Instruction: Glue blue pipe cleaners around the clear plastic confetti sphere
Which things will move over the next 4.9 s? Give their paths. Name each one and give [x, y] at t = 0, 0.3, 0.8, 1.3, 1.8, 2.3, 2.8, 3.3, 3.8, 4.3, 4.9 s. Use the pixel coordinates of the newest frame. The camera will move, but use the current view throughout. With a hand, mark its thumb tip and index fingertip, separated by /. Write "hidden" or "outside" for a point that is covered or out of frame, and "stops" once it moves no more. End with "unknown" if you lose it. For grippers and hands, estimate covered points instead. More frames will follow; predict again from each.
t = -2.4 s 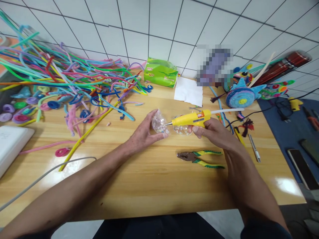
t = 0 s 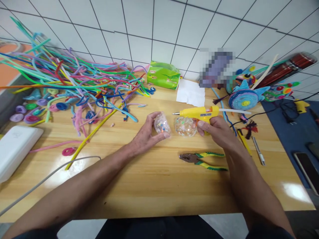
yellow hot glue gun: [201, 113] [194, 118] [197, 118] [197, 118] [196, 117] stops
right hand: [195, 122]/[203, 134] [191, 126]/[202, 136] [192, 129]/[203, 139] [192, 129]/[204, 139] [190, 128]/[201, 138] [190, 129]/[201, 139] [190, 125]/[198, 137] [189, 128]/[198, 138] [189, 131]/[199, 139] stops

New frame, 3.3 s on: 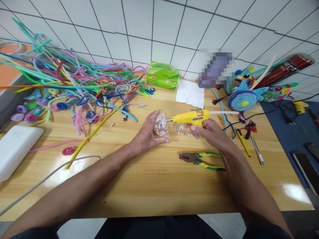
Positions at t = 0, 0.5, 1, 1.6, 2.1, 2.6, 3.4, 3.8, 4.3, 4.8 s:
right hand: [188, 128]/[197, 137] [188, 130]/[198, 139] [188, 131]/[199, 139] [188, 130]/[198, 138] [189, 131]/[200, 139] [189, 131]/[201, 139] [191, 129]/[201, 139] [191, 130]/[202, 140] [192, 134]/[204, 142] [190, 132]/[201, 140]

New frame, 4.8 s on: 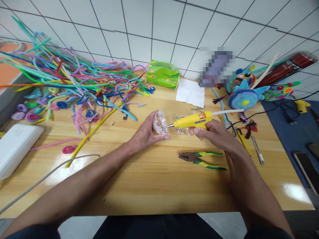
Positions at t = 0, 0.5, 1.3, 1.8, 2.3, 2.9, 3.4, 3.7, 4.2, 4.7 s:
left hand: [169, 139]/[160, 111] [170, 140]/[160, 112] [170, 139]/[161, 113] [170, 139]/[162, 114] [170, 139]/[162, 114] [170, 138]/[162, 115] [170, 138]/[162, 115] [170, 139]/[162, 115] [170, 140]/[163, 115] [171, 139]/[163, 117]

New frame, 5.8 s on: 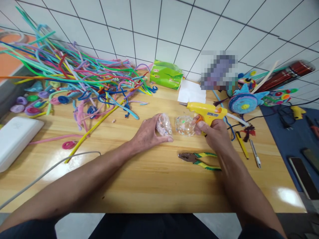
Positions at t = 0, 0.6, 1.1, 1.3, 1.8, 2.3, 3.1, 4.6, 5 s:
yellow hot glue gun: [208, 112] [200, 117] [197, 120] stops
right hand: [193, 121]/[194, 129] [181, 126]/[184, 128] [189, 129]/[196, 135] [188, 128]/[196, 135] [189, 128]/[199, 136] [189, 128]/[201, 136] [189, 127]/[204, 137] [189, 125]/[200, 134] [188, 127]/[202, 136]

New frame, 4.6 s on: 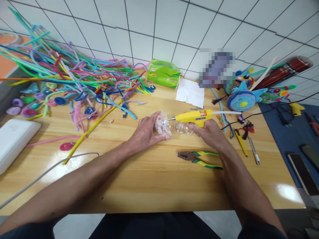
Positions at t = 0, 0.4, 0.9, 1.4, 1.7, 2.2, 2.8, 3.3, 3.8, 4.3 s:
yellow hot glue gun: [196, 118] [195, 119] [196, 121] [195, 121] [195, 121] [195, 119] [197, 115] [235, 103] [241, 101] [232, 104]
clear plastic confetti half-sphere: [163, 124] [161, 123] [161, 122] [161, 122] [160, 122] [162, 123] [165, 130] [151, 118] [145, 117] [145, 117]
clear plastic confetti half-sphere: [184, 127] [184, 127] [184, 127] [184, 127] [184, 127] [184, 127] [184, 127] [184, 127] [194, 120] [149, 118]
left hand: [169, 137]/[162, 113] [169, 134]/[162, 117] [167, 131]/[159, 111] [168, 133]/[160, 112] [169, 131]/[160, 113] [169, 133]/[161, 115] [168, 141]/[164, 116] [169, 132]/[161, 105] [197, 127]/[194, 109] [132, 88]/[156, 103]
right hand: [187, 124]/[198, 133] [186, 126]/[200, 135] [186, 128]/[204, 136] [186, 128]/[203, 135] [187, 128]/[200, 135] [187, 127]/[200, 134] [190, 121]/[200, 129] [218, 107]/[218, 104] [222, 106]/[225, 103] [214, 112]/[213, 107]

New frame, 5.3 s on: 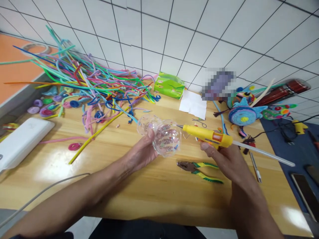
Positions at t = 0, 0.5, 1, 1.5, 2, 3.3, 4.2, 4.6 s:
clear plastic confetti half-sphere: [167, 139] [166, 138] [166, 139] [167, 141] [169, 143] [167, 141] [171, 149] [171, 151]
left hand: [151, 128]/[171, 124] [153, 129]/[169, 124] [154, 130]/[170, 124] [156, 133]/[171, 128] [160, 135]/[173, 130] [158, 134]/[170, 127] [162, 136]/[176, 137] [164, 136]/[177, 140]
right hand: [201, 142]/[198, 142] [201, 141]/[199, 140] [200, 142]/[198, 141] [200, 140]/[198, 139] [200, 141]/[199, 140] [199, 141]/[199, 140] [198, 144]/[200, 147] [198, 145]/[200, 148]

